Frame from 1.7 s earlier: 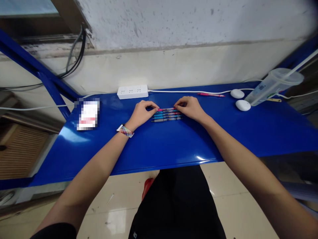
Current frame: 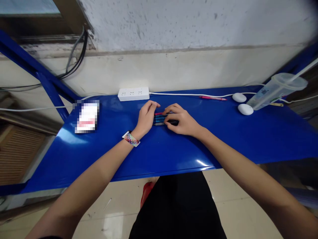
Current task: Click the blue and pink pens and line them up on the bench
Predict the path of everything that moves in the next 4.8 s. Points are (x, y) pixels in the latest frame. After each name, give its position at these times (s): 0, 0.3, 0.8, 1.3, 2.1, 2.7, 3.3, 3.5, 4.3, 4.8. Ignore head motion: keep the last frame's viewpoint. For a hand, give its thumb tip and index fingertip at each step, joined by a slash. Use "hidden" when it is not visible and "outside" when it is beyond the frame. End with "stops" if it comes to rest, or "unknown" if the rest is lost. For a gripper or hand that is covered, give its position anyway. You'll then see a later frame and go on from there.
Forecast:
grey-grip click pen: (165, 123) (165, 125) (168, 109) (169, 104) (167, 105) (168, 105) (166, 104) stops
left hand: (156, 102)/(159, 108) (156, 102)/(159, 108) (167, 111)/(168, 109) (160, 108)/(164, 102) (160, 108)/(161, 109) (160, 106)/(163, 107) (157, 101)/(156, 114) (159, 101)/(158, 110) (154, 99)/(153, 107) (153, 98)/(152, 112)
right hand: (167, 123)/(166, 127) (166, 127)/(166, 125) (171, 109)/(175, 109) (178, 99)/(179, 103) (176, 100)/(178, 105) (175, 101)/(178, 105) (177, 102)/(176, 101) (176, 101)/(177, 102) (177, 101)/(178, 100) (180, 100)/(180, 100)

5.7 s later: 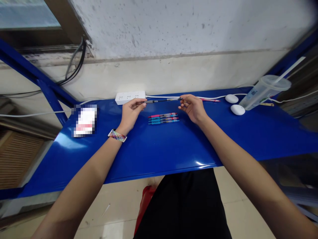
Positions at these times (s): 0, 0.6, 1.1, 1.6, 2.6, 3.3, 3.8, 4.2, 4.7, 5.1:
left hand: (146, 105)/(147, 101) (145, 105)/(146, 101) (149, 104)/(150, 110) (150, 104)/(150, 110) (147, 102)/(148, 114) (153, 106)/(153, 100) (152, 106)/(154, 101) (154, 109)/(155, 107) (155, 108)/(157, 107) (156, 110)/(158, 108)
right hand: (182, 98)/(182, 98) (183, 100)/(183, 98) (175, 103)/(176, 101) (174, 103)/(174, 102) stops

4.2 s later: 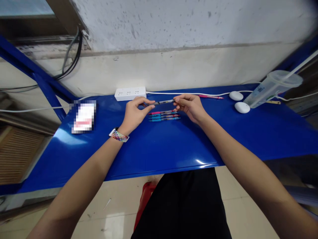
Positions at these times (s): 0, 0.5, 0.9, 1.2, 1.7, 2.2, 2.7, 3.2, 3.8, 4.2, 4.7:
right hand: (174, 100)/(175, 100) (174, 100)/(174, 100) (174, 100)/(175, 100) (179, 92)/(172, 93) (178, 94)/(172, 95) (177, 95)/(171, 97) (179, 91)/(168, 95) (179, 90)/(169, 94) (178, 93)/(171, 96) (178, 98)/(173, 93) (180, 99)/(173, 91)

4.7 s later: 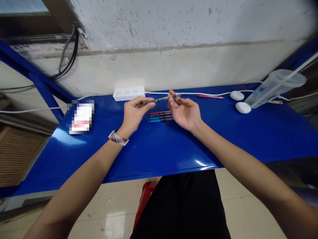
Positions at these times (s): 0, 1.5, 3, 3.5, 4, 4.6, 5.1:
grey-grip click pen: (161, 99) (162, 99) (162, 98) (161, 105) (163, 109) stops
left hand: (155, 104)/(153, 100) (154, 104)/(152, 99) (153, 104)/(151, 100) (155, 109)/(154, 105) (154, 110)/(157, 109) stops
right hand: (179, 99)/(172, 91) (180, 96)/(174, 90) (175, 102)/(170, 89) (169, 105)/(167, 104) (173, 108)/(170, 110) (173, 107)/(170, 110) (175, 107)/(171, 109)

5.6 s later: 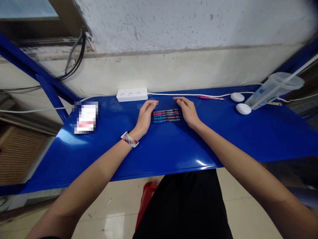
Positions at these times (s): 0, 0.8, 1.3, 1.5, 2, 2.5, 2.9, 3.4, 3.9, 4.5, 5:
left hand: (155, 101)/(158, 103) (154, 101)/(159, 106) (155, 104)/(156, 106) (148, 106)/(149, 106) (142, 109)/(145, 106) stops
right hand: (177, 100)/(172, 100) (175, 105)/(169, 104) (181, 102)/(177, 101) (187, 102)/(182, 101) (186, 103)/(182, 103) (186, 104)/(181, 102) (186, 103)/(181, 103) (186, 103)/(181, 103) (186, 104)/(181, 103) (185, 104)/(181, 104) (169, 120)/(168, 123)

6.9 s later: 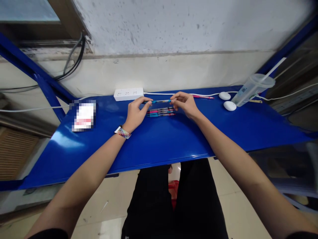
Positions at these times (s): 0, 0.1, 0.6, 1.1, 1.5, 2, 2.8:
left hand: (151, 102)/(153, 102) (151, 103)/(153, 103) (152, 105)/(151, 105) (150, 104)/(149, 100) (146, 98)/(146, 110) (144, 100)/(145, 97) (141, 95)/(142, 103)
right hand: (170, 102)/(171, 101) (170, 101)/(171, 100) (167, 102)/(168, 99) (168, 100)/(169, 98) (170, 100)/(170, 98) (175, 95)/(176, 96) (179, 97)/(178, 93)

